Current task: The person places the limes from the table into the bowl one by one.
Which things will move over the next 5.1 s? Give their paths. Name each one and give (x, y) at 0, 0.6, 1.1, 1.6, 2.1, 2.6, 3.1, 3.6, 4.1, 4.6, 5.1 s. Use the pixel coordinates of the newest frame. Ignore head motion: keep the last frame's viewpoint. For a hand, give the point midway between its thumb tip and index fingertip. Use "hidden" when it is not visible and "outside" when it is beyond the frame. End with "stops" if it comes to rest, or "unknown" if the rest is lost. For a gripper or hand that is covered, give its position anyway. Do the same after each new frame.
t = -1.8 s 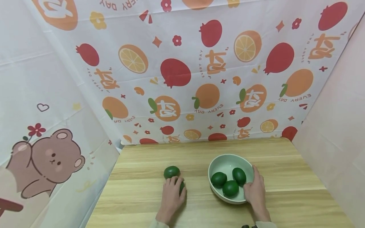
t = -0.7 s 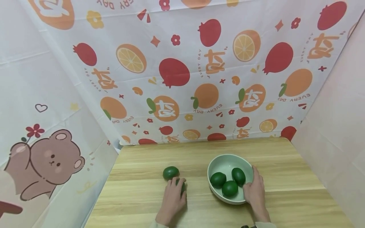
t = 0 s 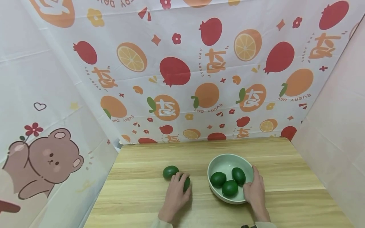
green lime: (185, 183) (191, 179) (198, 175) (207, 173) (217, 174) (223, 178) (233, 183) (240, 184) (242, 187) stops
left hand: (180, 182) (186, 178) (194, 174) (203, 172) (212, 173) (218, 177) (228, 182) (235, 183) (237, 186) stops

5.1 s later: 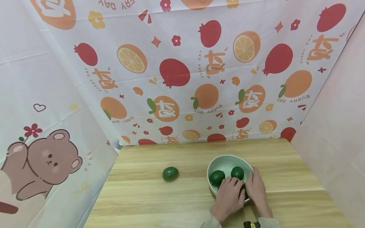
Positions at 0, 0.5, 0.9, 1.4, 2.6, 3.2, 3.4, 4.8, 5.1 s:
left hand: (235, 187) (230, 183) (210, 172) (184, 168) (167, 171) (168, 174) (168, 175) stops

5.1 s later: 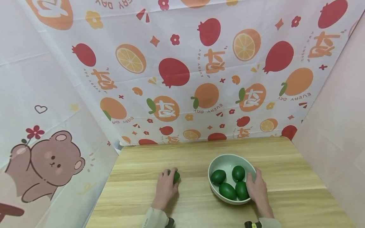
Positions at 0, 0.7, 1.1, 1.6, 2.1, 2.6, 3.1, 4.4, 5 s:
green lime: (174, 176) (178, 169) (184, 166) (197, 162) (209, 164) (220, 166) (227, 171) (230, 175) (230, 175)
left hand: (168, 177) (172, 169) (179, 164) (192, 161) (204, 161) (215, 162) (222, 166) (225, 173) (222, 174)

